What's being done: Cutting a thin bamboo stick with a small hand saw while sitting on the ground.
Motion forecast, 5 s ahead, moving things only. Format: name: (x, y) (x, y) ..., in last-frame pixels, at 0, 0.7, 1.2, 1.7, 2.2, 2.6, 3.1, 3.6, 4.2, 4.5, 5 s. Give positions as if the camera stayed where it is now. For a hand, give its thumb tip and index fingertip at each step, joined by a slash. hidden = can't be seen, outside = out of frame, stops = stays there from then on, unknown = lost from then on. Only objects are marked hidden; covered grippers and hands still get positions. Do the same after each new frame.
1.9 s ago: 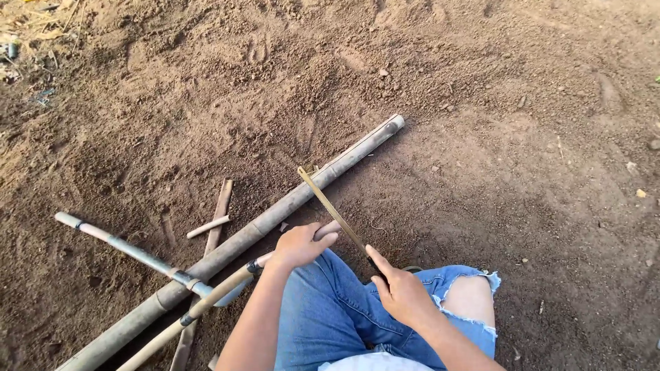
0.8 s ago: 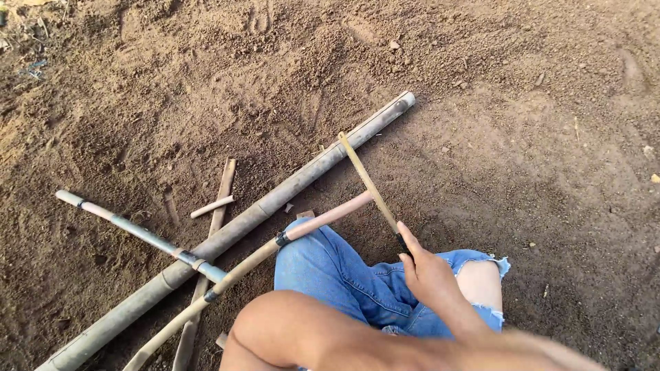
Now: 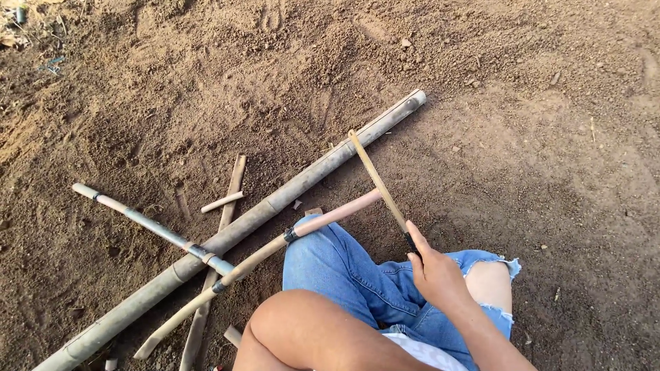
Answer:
small hand saw with black handle: (385, 195) (382, 197) (380, 197) (368, 198) (359, 194) (356, 188) (354, 187) (355, 188) (355, 190) (352, 187) (351, 186)
thin bamboo stick with pink end and black bands: (263, 254) (263, 254) (262, 251) (251, 246) (244, 251) (240, 246) (240, 251) stops
left hand: (401, 198)/(426, 187) (356, 177)/(354, 176) (368, 191)/(359, 200) (355, 200)/(345, 198) (350, 195)/(341, 197) stops
right hand: (413, 258)/(411, 222) (411, 258)/(408, 221) (409, 257)/(401, 222) (399, 245)/(386, 217) (387, 236)/(375, 209) (383, 229)/(373, 203) (379, 227)/(368, 200) (381, 230)/(371, 203) (383, 232)/(373, 205) (381, 227)/(370, 200) (378, 224)/(368, 198)

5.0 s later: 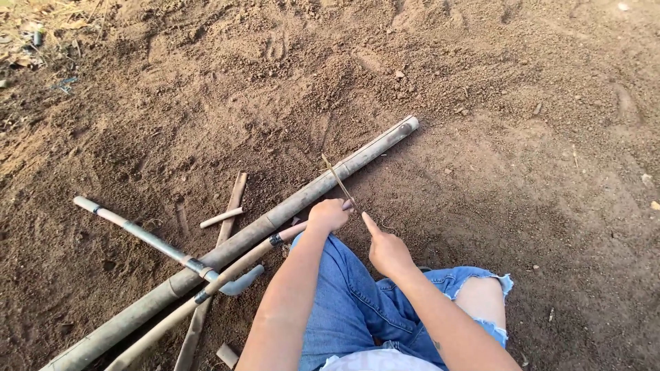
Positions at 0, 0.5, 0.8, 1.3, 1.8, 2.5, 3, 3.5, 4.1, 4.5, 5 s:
right hand: (377, 239)/(367, 214) (384, 249)/(374, 223) (387, 254)/(377, 227) (384, 250)/(375, 224) (383, 245)/(373, 220) (386, 252)/(378, 227) (384, 251)/(376, 225) (382, 246)/(374, 221) (378, 243)/(369, 218) (383, 247)/(374, 222) (382, 247)/(373, 222)

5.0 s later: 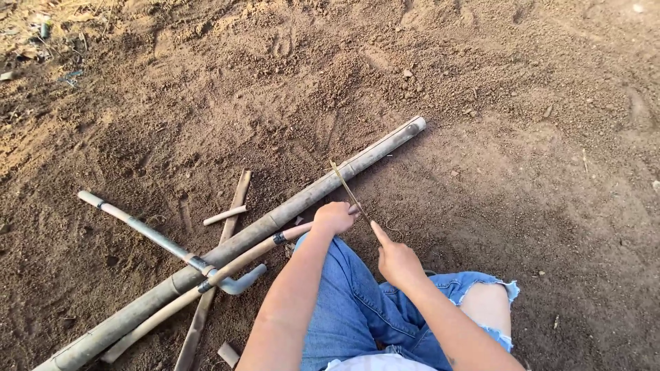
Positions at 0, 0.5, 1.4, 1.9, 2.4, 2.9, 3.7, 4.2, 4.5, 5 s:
right hand: (386, 248)/(377, 222) (385, 247)/(377, 222) (394, 262)/(384, 232) (391, 257)/(384, 227) (390, 258)/(384, 228) (388, 251)/(382, 224) (390, 252)/(383, 225) (385, 260)/(381, 228) (380, 253)/(375, 222) (386, 252)/(376, 226)

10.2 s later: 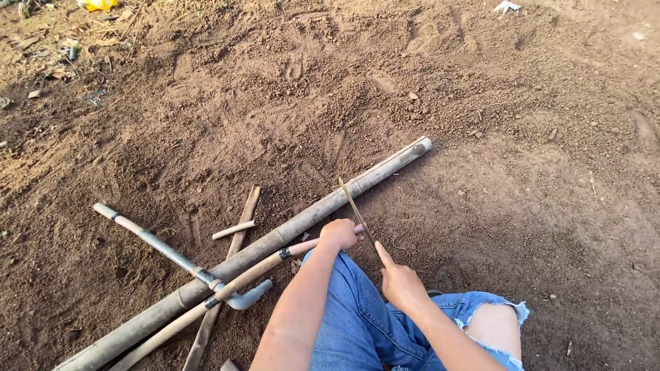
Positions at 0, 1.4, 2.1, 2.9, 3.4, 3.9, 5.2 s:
small hand saw with black handle: (363, 224) (367, 229) (418, 217) (393, 231) (389, 240) (387, 238) (382, 255)
thin bamboo stick with pink end and black bands: (256, 272) (260, 275) (258, 277) (261, 270) (262, 275) (270, 272) (261, 290)
left hand: (357, 240)/(349, 239) (362, 241)/(353, 240) (364, 233)/(350, 232) (369, 221)/(362, 235) (369, 228)/(363, 234) (371, 240)/(371, 241) (364, 236)/(353, 240)
right hand: (386, 273)/(380, 241) (390, 272)/(383, 242) (435, 285)/(438, 250) (412, 301)/(415, 266) (412, 305)/(412, 276) (418, 304)/(412, 280) (408, 304)/(405, 280)

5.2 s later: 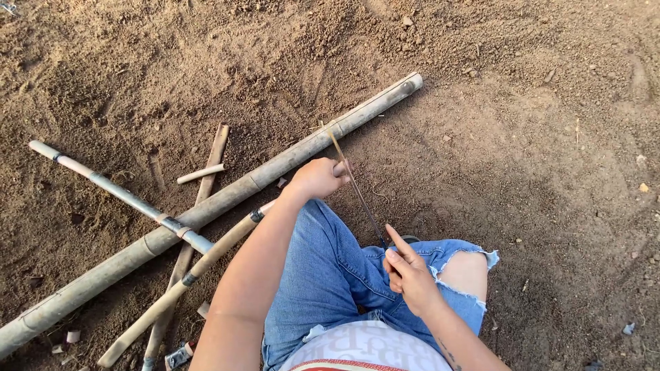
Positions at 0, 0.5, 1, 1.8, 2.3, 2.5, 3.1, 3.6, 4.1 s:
small hand saw with black handle: (364, 202) (358, 188) (349, 184) (361, 200) (361, 193) stops
thin bamboo stick with pink end and black bands: (231, 238) (224, 220) (224, 221) (224, 221) (231, 220) stops
left hand: (345, 180)/(333, 182) (339, 180)/(332, 179) (337, 180)/(330, 180) (338, 178)/(330, 176) (339, 177)/(335, 171) (339, 176)/(339, 167) (343, 176)/(337, 175) stops
right hand: (389, 253)/(386, 227) (382, 227)/(378, 210) (369, 220)/(364, 204) (387, 241)/(380, 226) stops

